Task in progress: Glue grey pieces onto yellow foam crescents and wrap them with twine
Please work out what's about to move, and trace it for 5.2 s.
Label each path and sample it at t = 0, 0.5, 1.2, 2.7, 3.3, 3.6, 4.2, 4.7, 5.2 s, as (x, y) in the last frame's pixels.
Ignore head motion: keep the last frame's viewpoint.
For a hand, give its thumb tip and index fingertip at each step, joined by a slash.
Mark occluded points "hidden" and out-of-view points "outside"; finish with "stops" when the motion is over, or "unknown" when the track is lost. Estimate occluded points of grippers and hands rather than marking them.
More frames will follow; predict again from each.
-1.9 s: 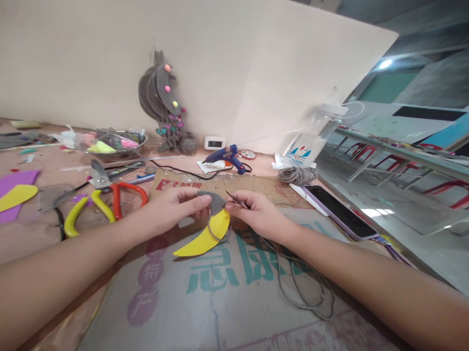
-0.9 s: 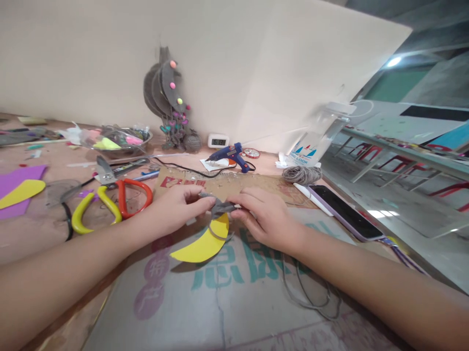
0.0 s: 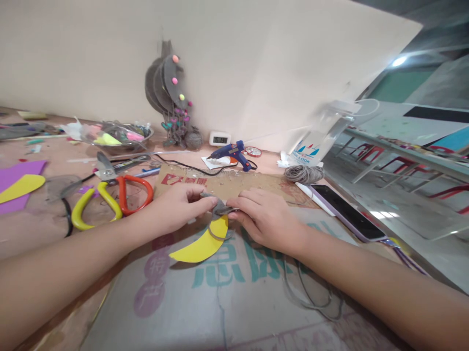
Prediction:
yellow foam crescent with grey tip: (214, 234) (215, 234) (214, 233) (213, 233) (215, 234) (215, 235) (214, 235) (220, 226) (224, 217)
small metal thread snips: (228, 210) (230, 209) (229, 210) (226, 212) (229, 210) (228, 212) (229, 213) (248, 202) (252, 197)
left hand: (218, 200)/(205, 214) (218, 201)/(206, 213) (218, 202)/(206, 216) (216, 203)/(205, 216) (218, 202)/(207, 215) (218, 202)/(207, 215) (217, 203)/(207, 217) (219, 196)/(211, 211) (221, 201)/(216, 209)
right hand: (232, 214)/(228, 207) (232, 213)/(229, 206) (232, 215)/(228, 208) (231, 218)/(228, 208) (234, 215)/(230, 205) (233, 218)/(228, 207) (231, 217)/(227, 208) (231, 206)/(232, 204) (233, 199)/(236, 208)

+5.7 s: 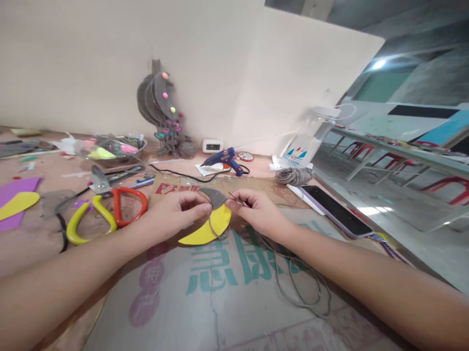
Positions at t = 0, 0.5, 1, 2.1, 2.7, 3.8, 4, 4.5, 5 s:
blue hot glue gun: (224, 158) (224, 158) (224, 158) (224, 158) (230, 155) (255, 207) (252, 209) stops
small metal thread snips: (239, 200) (239, 201) (235, 206) (195, 182) stops
left hand: (212, 207)/(209, 213) (200, 187)/(200, 205) (213, 210)/(211, 215) (206, 194)/(199, 209) (205, 194)/(200, 209) (199, 192)/(194, 206) (198, 192)/(197, 204) (199, 193)/(198, 204) unknown
right hand: (226, 202)/(230, 211) (226, 203)/(229, 211) (222, 211)/(221, 216) (231, 167)/(234, 168) (228, 162)/(231, 163) (244, 217)/(246, 218) (241, 219)/(247, 217) stops

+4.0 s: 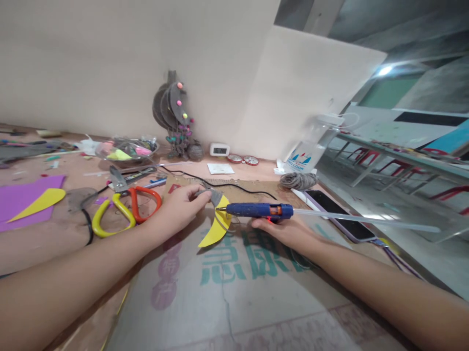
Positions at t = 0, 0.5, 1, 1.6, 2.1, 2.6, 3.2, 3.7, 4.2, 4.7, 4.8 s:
blue hot glue gun: (259, 211) (259, 213) (258, 213) (258, 213) (260, 211) (260, 209) (262, 205) (264, 203) (267, 191) (260, 157) (249, 156)
right hand: (250, 220)/(255, 219) (248, 221)/(258, 221) (248, 222)/(258, 221) (248, 222)/(257, 220) (249, 219)/(257, 219) (250, 217)/(253, 217) (252, 213)/(258, 215) (252, 209)/(258, 212) (259, 197)/(261, 208) (254, 170)/(251, 170) (245, 164)/(246, 166)

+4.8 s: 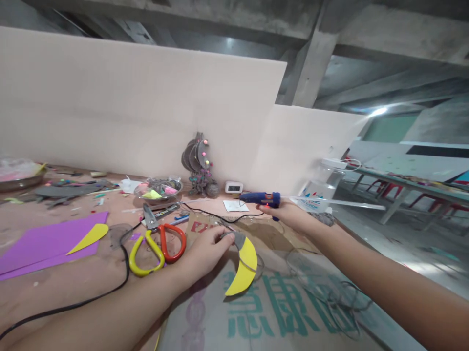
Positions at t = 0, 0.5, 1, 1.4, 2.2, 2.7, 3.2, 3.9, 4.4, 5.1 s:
yellow foam crescent with grey tip: (247, 260) (247, 259) (246, 258) (243, 252) (245, 261) (249, 274) (250, 280) (252, 262) (250, 268) (248, 268)
blue hot glue gun: (262, 199) (249, 198) stops
grey twine strand: (296, 265) (296, 265) (296, 265) (262, 258) (259, 247) (257, 247) (255, 243) (266, 246) (261, 249) (257, 255)
left hand: (234, 234)/(232, 247) (234, 234)/(233, 245) (233, 232)/(231, 243) (230, 229)/(227, 241) (235, 237)/(234, 246) (242, 246)/(241, 256) (243, 247)/(244, 257) (238, 235)/(231, 250) (241, 242)/(243, 247) (240, 241)/(243, 245)
right hand: (260, 206)/(260, 206) (247, 206)/(252, 208) (262, 218)/(259, 214) (257, 263)/(253, 260) (259, 247)/(257, 249) (258, 245)/(256, 247) (258, 241)/(255, 244) (265, 235)/(265, 247) (259, 246)/(258, 245) (260, 250)/(258, 253)

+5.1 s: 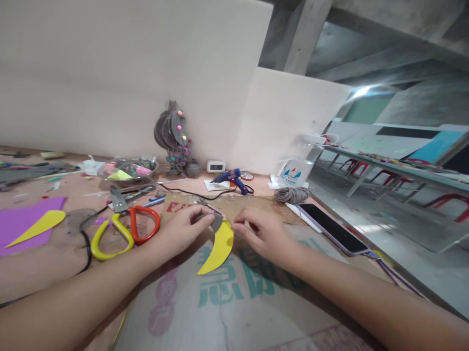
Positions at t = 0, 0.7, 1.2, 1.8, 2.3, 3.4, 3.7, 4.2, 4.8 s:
blue hot glue gun: (231, 177) (231, 176) (247, 166) (264, 214) (259, 223) (259, 223) (259, 222) (264, 179) (230, 177)
left hand: (215, 216)/(219, 220) (214, 216)/(217, 220) (214, 215)/(217, 220) (214, 216)/(210, 223) (213, 216)/(210, 224) (214, 217)/(211, 224) (213, 218)/(212, 225) (214, 217)/(212, 224) (215, 216)/(215, 223)
right hand: (235, 223)/(234, 226) (234, 184)/(236, 180) (240, 178)/(240, 179) (255, 223)/(255, 224) (252, 230)/(253, 230) (251, 231)/(256, 232) (251, 228)/(255, 229) (258, 188)/(254, 192) (229, 184)/(234, 186)

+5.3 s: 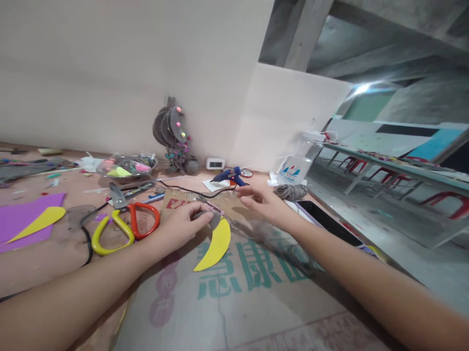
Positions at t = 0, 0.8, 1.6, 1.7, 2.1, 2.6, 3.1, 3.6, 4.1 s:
yellow foam crescent with grey tip: (220, 238) (220, 246) (223, 227) (220, 222) (227, 211) (224, 218) (227, 210) (227, 206) (226, 205)
blue hot glue gun: (230, 175) (230, 175) (230, 175) (230, 175) (230, 175) (230, 175) (230, 175) (229, 175) (251, 162)
grey twine strand: (236, 226) (230, 221) (241, 200) (237, 208) (245, 214) (255, 223) (267, 233) stops
left hand: (215, 213)/(212, 221) (216, 219)/(214, 227) (210, 205)/(209, 214) (208, 203)/(207, 213) (210, 202)/(208, 209) (213, 205)/(201, 221) (211, 208)/(203, 220) (212, 209)/(208, 218) (210, 206)/(203, 219)
right hand: (240, 198)/(236, 191) (229, 217)/(229, 220) (244, 194)/(238, 194) (242, 198)/(239, 204) (231, 214)/(233, 218) (236, 229)/(232, 229) (251, 190)/(250, 181) (230, 185)/(233, 181) (244, 173)/(242, 174)

